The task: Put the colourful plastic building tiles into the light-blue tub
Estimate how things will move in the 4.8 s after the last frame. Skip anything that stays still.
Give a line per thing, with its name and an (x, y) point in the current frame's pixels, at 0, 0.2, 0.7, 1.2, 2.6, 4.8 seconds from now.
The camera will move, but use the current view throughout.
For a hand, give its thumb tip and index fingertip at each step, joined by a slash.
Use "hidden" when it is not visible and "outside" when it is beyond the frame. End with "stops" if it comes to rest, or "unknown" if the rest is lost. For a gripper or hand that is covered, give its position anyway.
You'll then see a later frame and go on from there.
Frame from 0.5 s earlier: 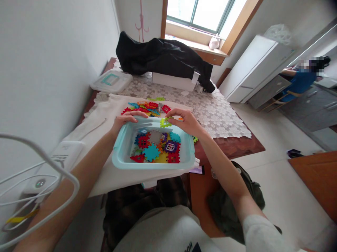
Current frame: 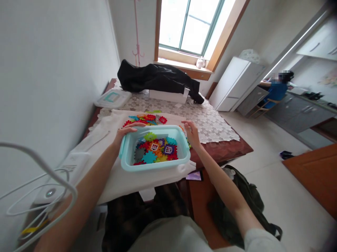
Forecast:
grey square tile: (189, 131) (189, 131) (190, 130) (191, 129) hidden (160, 144)
left hand: (139, 131)/(143, 129) (138, 130)/(144, 128) (131, 126)/(131, 124) (138, 130)/(134, 124) unknown
right hand: (184, 124)/(180, 124) (180, 137)/(178, 130) (183, 129)/(180, 126) (190, 132)/(188, 129) (181, 144)/(177, 140) unknown

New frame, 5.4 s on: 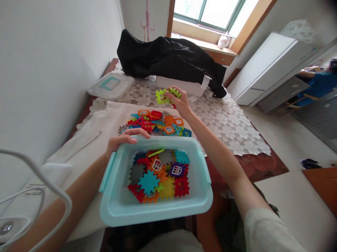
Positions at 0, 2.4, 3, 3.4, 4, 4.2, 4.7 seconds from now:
bunch of lime-green window tiles: (167, 94) (164, 172) stops
orange tile with white window: (169, 130) (169, 130) (171, 128) (174, 122) (172, 170) stops
right hand: (162, 92)/(163, 96) (170, 132)/(169, 129) (169, 132)/(172, 129) (177, 125)/(176, 121) (191, 126)/(175, 128) (170, 131)/(170, 124) (173, 131)/(172, 122)

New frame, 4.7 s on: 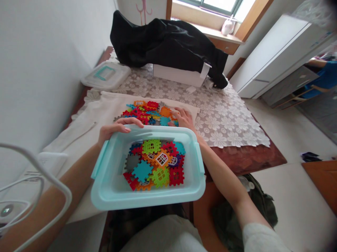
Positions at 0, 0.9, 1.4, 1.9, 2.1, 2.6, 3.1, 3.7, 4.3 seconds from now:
orange arched window tile: hidden (181, 130) (179, 146) stops
blue triangular tile: hidden hidden hidden (178, 124) (176, 123) (178, 121) (181, 132) (170, 185) (170, 185)
right hand: (170, 123)/(169, 114) (194, 132)/(179, 114) (179, 123)/(181, 122) (178, 122)/(179, 122) (177, 124)/(180, 121) (180, 121)/(184, 121) (186, 120)/(179, 119) (166, 126)/(165, 120) (167, 122)/(170, 120)

